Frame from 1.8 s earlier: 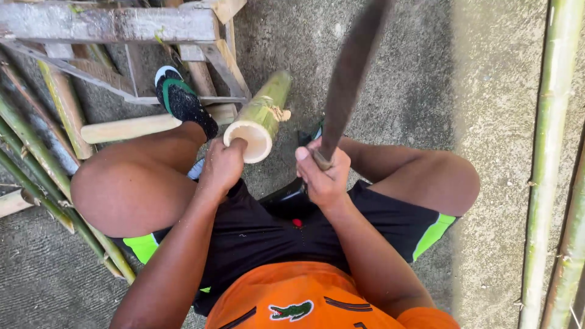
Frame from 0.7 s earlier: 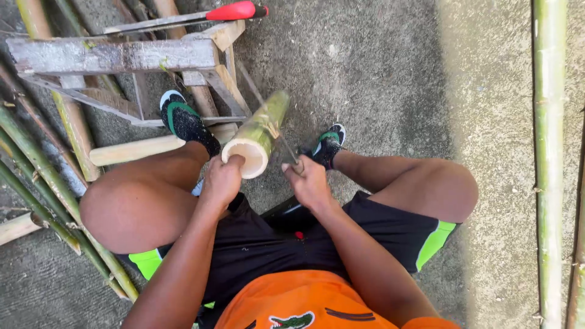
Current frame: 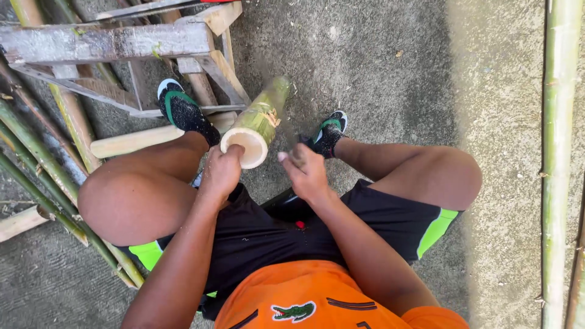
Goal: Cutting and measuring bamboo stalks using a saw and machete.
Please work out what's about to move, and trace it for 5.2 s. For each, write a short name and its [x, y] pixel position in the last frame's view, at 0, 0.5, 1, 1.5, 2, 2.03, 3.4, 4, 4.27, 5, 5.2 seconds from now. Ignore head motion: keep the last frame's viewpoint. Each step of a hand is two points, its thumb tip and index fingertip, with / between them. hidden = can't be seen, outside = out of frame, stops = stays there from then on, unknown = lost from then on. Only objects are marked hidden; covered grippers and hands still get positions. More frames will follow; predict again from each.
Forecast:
short green bamboo tube: [259, 122] [263, 128] [264, 131] [259, 132] [266, 146] [267, 147] [271, 141] [271, 144] [270, 130] [264, 146] [264, 150]
machete: [282, 123] [270, 103] [265, 150] [281, 154] [260, 123] [263, 124] [235, 164] [271, 139] [264, 139] [264, 133] [259, 147]
left hand: [238, 151]/[242, 155] [247, 163]/[259, 160] [255, 178]/[263, 179] [250, 182]/[258, 182] [251, 185]/[261, 181] [251, 184]/[262, 179] [251, 182]/[260, 181] [253, 179]/[263, 178] [252, 178]/[263, 175] [249, 180]/[259, 177] [250, 184]/[260, 180]
right hand: [287, 157]/[295, 165] [282, 159]/[291, 163] [282, 176]/[286, 175] [285, 179]/[289, 180] [285, 168]/[294, 170] [289, 169]/[297, 168] [287, 172]/[295, 182] [301, 155]/[312, 172] [289, 162]/[295, 176] [286, 164]/[293, 174] [283, 173]/[292, 186]

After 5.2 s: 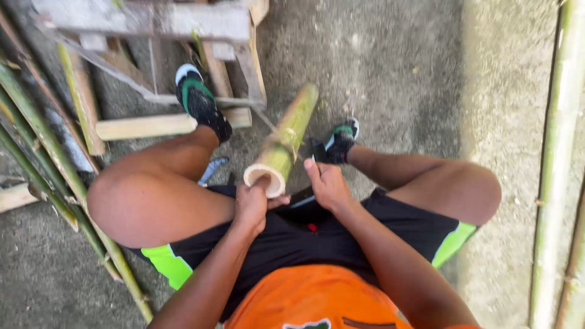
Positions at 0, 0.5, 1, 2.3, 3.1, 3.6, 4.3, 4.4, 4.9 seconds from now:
short green bamboo tube: [284, 140] [279, 142] [277, 136] [282, 141] [279, 137] stops
machete: [282, 136] [281, 131] [272, 131] [274, 154] [276, 125] [279, 127] [258, 136] [283, 125] [277, 147]
left hand: [267, 173]/[276, 170] [263, 173]/[272, 172] [261, 167]/[268, 164] [260, 175]/[269, 177] [260, 166]/[268, 168] [263, 162]/[272, 166] [258, 163]/[267, 166] [259, 165]/[268, 168] [259, 171]/[267, 172]
right hand: [305, 165]/[309, 180] [301, 153]/[311, 170] [301, 148]/[310, 167] [299, 167]/[308, 179] [309, 151]/[316, 175] [305, 155]/[313, 174] [299, 161]/[313, 173] [303, 157]/[311, 168] [301, 163]/[310, 177]

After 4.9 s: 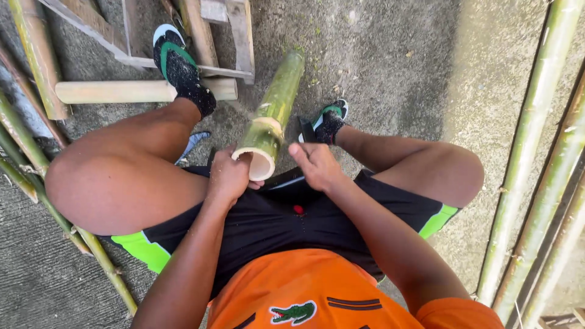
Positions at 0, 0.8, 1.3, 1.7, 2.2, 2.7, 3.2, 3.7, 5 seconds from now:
short green bamboo tube: [272, 116] [275, 119] [275, 124] [284, 126] [280, 119] [274, 121] [276, 124] [271, 125] [271, 120]
machete: [270, 131] [254, 136] [281, 112] [265, 139] [263, 126] [289, 110] [253, 144] [249, 160] [264, 136]
left hand: [250, 155]/[258, 156] [250, 154]/[258, 158] [255, 158]/[261, 157] [258, 158]/[263, 154] [258, 159]/[263, 157] [259, 154]/[259, 151] [257, 160]/[266, 153] [258, 168]/[266, 164] [256, 163]/[266, 159]
right hand: [294, 149]/[302, 163] [295, 147]/[305, 161] [302, 147]/[307, 158] [308, 146]/[321, 159] [306, 144]/[317, 158] [313, 147]/[312, 153] [293, 172]/[300, 178] [285, 177]/[289, 181] [291, 161]/[299, 167]

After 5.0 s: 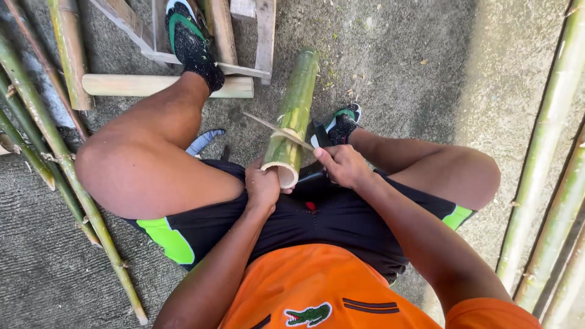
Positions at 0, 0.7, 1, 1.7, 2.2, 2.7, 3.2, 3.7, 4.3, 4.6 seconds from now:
short green bamboo tube: [292, 119] [295, 123] [292, 117] [293, 127] [292, 122] [291, 112] [288, 107] [290, 114] [291, 119] [297, 129]
machete: [285, 134] [274, 152] [276, 132] [301, 121] [281, 132] [267, 136] [291, 115] [267, 139] [305, 96] [322, 94]
left hand: [276, 160]/[285, 157] [278, 163]/[285, 156] [275, 160]/[285, 152] [273, 161]/[284, 164] [272, 157]/[282, 158] [271, 153]/[282, 159] [270, 154]/[280, 156] [271, 154]/[281, 157] [273, 155]/[264, 144] [276, 163]/[269, 139]
right hand: [311, 159]/[317, 167] [317, 159]/[322, 164] [318, 148]/[324, 164] [314, 143]/[321, 161] [311, 148]/[322, 166] [306, 151]/[308, 164] [309, 148]/[316, 161] [308, 150]/[319, 164] [330, 125]/[338, 133] [333, 142]/[346, 139]

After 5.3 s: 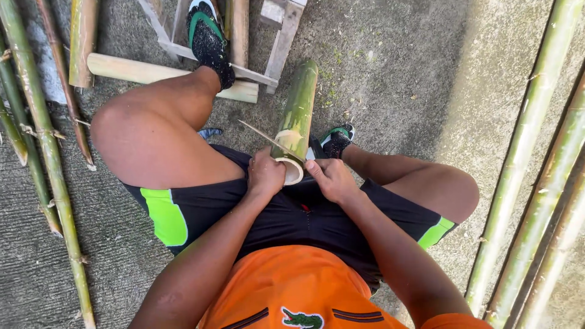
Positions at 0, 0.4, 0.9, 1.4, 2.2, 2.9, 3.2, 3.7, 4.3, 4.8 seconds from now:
short green bamboo tube: [296, 122] [295, 117] [295, 112] [295, 121] [296, 120] [297, 117] [293, 114] [288, 106] [291, 106] [295, 109]
machete: [276, 144] [289, 126] [286, 122] [289, 137] [281, 131] [272, 124] [283, 123] [256, 127] [259, 122] [318, 103]
left hand: [274, 160]/[276, 155] [274, 158]/[275, 152] [277, 152]/[277, 150] [276, 159]/[277, 151] [274, 154]/[273, 151] [272, 139]/[273, 130] [262, 141]/[265, 135] [256, 134]/[260, 136] [261, 135]/[263, 133] [268, 133]/[269, 125]
right hand: [307, 162]/[311, 171] [309, 157]/[314, 168] [317, 139]/[323, 160] [314, 156]/[322, 169] [314, 149]/[320, 161] [304, 152]/[303, 165] [303, 153]/[302, 162] [299, 150]/[301, 163] [302, 146]/[301, 155] [324, 130]/[325, 150]

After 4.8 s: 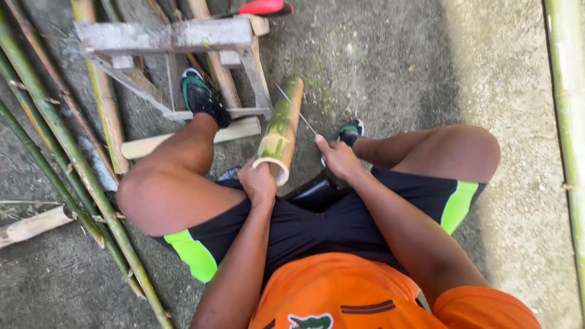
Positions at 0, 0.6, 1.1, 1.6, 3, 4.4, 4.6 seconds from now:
machete: [303, 117] [280, 134] [266, 142] [255, 162] [278, 141] [281, 132] [270, 146]
right hand: [316, 138]/[327, 156] [309, 166]/[318, 164] [300, 159]/[316, 172] [292, 177]/[306, 181] [305, 155]/[315, 166] [312, 149]/[322, 162] [303, 160]/[314, 178]

